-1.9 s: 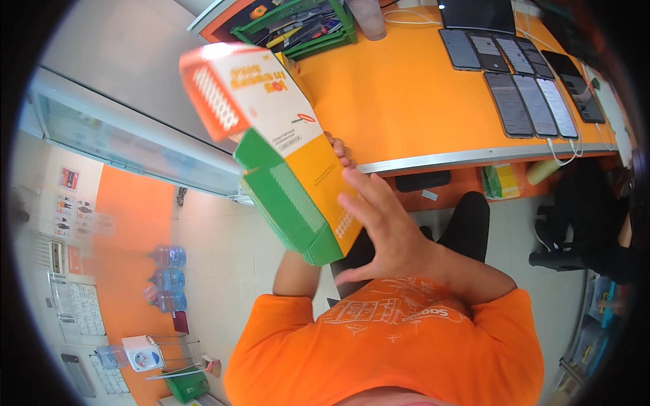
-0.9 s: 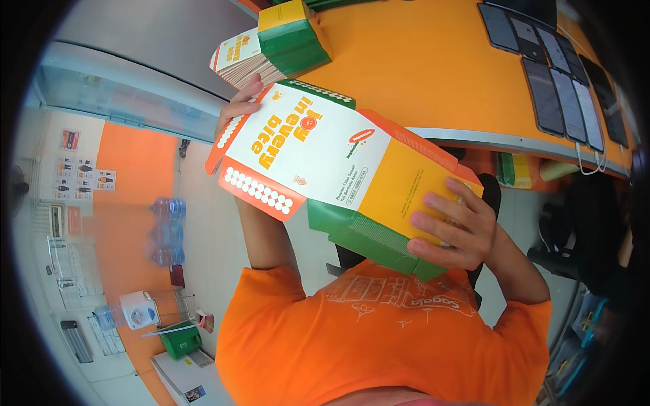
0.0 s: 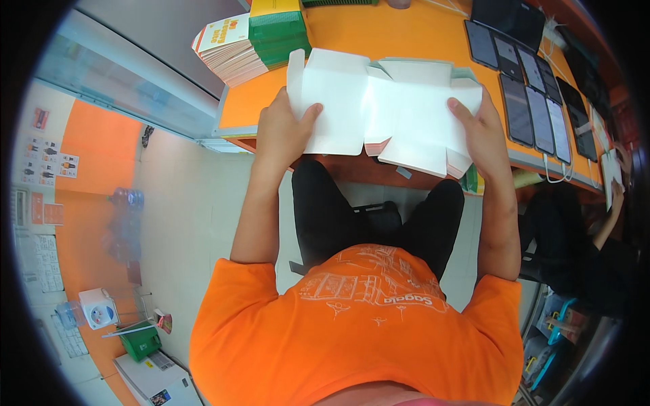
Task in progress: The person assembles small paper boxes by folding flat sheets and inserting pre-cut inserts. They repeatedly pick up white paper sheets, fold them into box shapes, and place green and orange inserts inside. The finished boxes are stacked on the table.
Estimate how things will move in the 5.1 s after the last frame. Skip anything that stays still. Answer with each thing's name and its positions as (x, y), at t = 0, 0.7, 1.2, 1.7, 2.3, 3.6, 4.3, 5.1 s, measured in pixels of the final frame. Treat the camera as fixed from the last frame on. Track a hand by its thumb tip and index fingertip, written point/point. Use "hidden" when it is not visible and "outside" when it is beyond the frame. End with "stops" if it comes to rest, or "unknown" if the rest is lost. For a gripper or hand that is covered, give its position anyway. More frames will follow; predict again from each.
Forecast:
stack of flat paper box blanks: (381, 110) (321, 92) (311, 93) (285, 128) (284, 131) (396, 81) (395, 86) (382, 90)
left hand: (319, 107)/(299, 96) (303, 108)/(327, 90) (300, 100)/(321, 80) (279, 89)/(304, 60) (265, 81)/(292, 50) (388, 112)/(380, 76) (386, 112)/(380, 78) (374, 119)/(379, 84)
right hand: (451, 100)/(455, 85) (291, 171)/(270, 132) (318, 170)/(313, 147) (300, 220)/(293, 220) (302, 228)/(293, 226) (444, 49)/(435, 48) (438, 50)/(439, 54) (414, 71)/(423, 76)

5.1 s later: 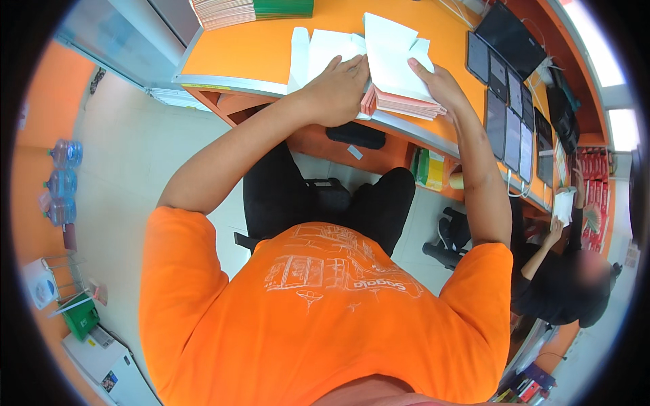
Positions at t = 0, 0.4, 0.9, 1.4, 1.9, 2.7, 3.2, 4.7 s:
stack of flat paper box blanks: (371, 71) (382, 70) (378, 81) (392, 86) (399, 78) (429, 35) (419, 38) (360, 66)
left hand: (355, 98)/(371, 64) (361, 95)/(369, 63) (368, 98)/(374, 72) (304, 68)/(284, 62) (330, 57)/(315, 34) outside (344, 20)/(322, 13) (354, 96)/(361, 74)
right hand: (410, 62)/(413, 69) (432, 64)/(435, 60) (426, 83)/(435, 75) (460, 88)/(462, 78) (471, 82)/(470, 75) (522, 41)/(536, 22) (486, 88)/(479, 78) (353, 35)/(354, 51)

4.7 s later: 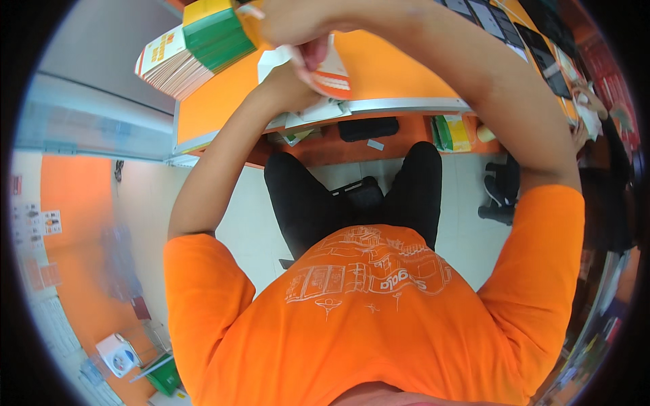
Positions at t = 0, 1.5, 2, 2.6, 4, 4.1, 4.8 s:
stack of flat paper box blanks: (310, 69) (339, 68) (338, 60) (313, 45) (354, 57) stops
left hand: (326, 97)/(324, 73) (327, 89)/(324, 59) (326, 85)/(318, 56) (341, 76)/(301, 56) (345, 87)/(325, 61) (346, 88)/(327, 61) (350, 87)/(333, 58)
right hand: (274, 51)/(288, 62) (388, 43)/(390, 39) (387, 17)/(386, 20) outside (408, 38)/(405, 28) (408, 38)/(405, 28) (388, 19)/(388, 19)

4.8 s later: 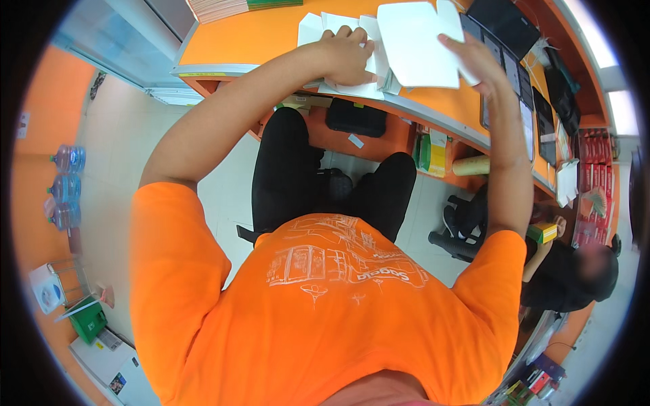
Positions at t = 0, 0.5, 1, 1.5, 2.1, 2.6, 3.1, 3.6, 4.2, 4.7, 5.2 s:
stack of flat paper box blanks: (384, 53) (388, 48) (399, 40) (400, 39) (383, 2) (352, 15) (358, 41) (365, 44) (352, 47) (351, 47) (350, 29)
single printed paper box blank: hidden hidden hidden (411, 63) (402, 73) (445, 111) (373, 37) (376, 39) (357, 45) (354, 47) (349, 38)
left hand: (373, 77)/(367, 45) (359, 87)/(358, 62) (362, 38)/(345, 42) (369, 32)/(347, 36) outside/(347, 3) (380, 24)/(391, 17) (295, 25)/(280, 5) (346, 55)/(349, 36) (343, 64)/(345, 37) (336, 65)/(336, 41) (322, 76)/(311, 72)
right hand: (436, 36)/(433, 35) (454, 34)/(445, 41) (437, 64)/(443, 51) (404, 62)/(393, 54) (427, 92)/(423, 87) (509, 154)/(512, 140) (460, 73)/(450, 56) (447, 53)/(442, 39) (384, 50)/(423, 39) (396, 55)/(426, 48) (432, 48)/(432, 42)

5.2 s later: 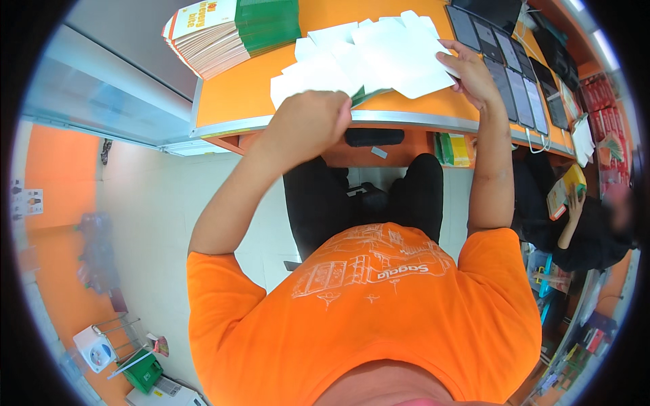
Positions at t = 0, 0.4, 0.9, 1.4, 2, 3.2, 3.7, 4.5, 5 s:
stack of flat paper box blanks: (357, 56) (386, 42) stops
single printed paper box blank: (361, 66) (363, 78) (377, 63) (387, 68) (395, 62) (412, 77) (410, 69) (410, 70) (400, 76)
left hand: (348, 114)/(335, 110) (346, 75)/(341, 81) (320, 77)/(309, 68) (342, 91)/(319, 62) (336, 84)/(305, 75) (361, 110)/(369, 101) (343, 94)/(353, 99) (364, 57)/(354, 56) (381, 88)/(378, 65)
right hand: (438, 56)/(434, 48) (373, 63)/(364, 51) (376, 63)/(370, 54) (354, 96)/(352, 85) (383, 78)/(375, 70) (386, 124)/(385, 83) (437, 76)/(431, 59) (419, 77)/(420, 63) (402, 86)/(409, 79)

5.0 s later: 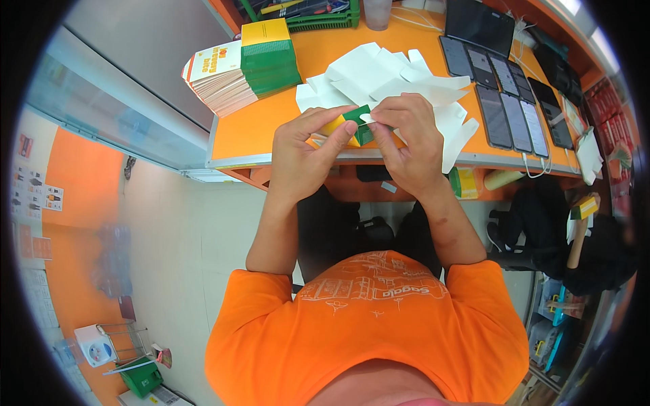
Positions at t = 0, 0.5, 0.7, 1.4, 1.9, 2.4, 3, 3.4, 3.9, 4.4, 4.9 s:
single printed paper box blank: (371, 117) (371, 122) (371, 127) (340, 67) (320, 56) (319, 59) (316, 52) (340, 71) (338, 90) (342, 106) (343, 103)
left hand: (354, 129)/(353, 108) (353, 129)/(360, 115) (360, 137)/(367, 123) (339, 89)/(325, 64) (326, 82)/(314, 75) (320, 82)/(308, 69) (301, 47)/(282, 29) (370, 114)/(363, 80) (347, 98)/(344, 93) (350, 98)/(350, 87) (350, 98)/(350, 85)
right hand: (374, 125)/(378, 119) (371, 130)/(374, 122) (376, 132)/(382, 115) (367, 111)/(380, 94) (352, 72)/(352, 55) (338, 77)/(338, 60) (321, 108)/(334, 64) (381, 67)/(379, 68) (374, 90)/(372, 84) (368, 99)/(370, 88) (366, 98)/(367, 87)

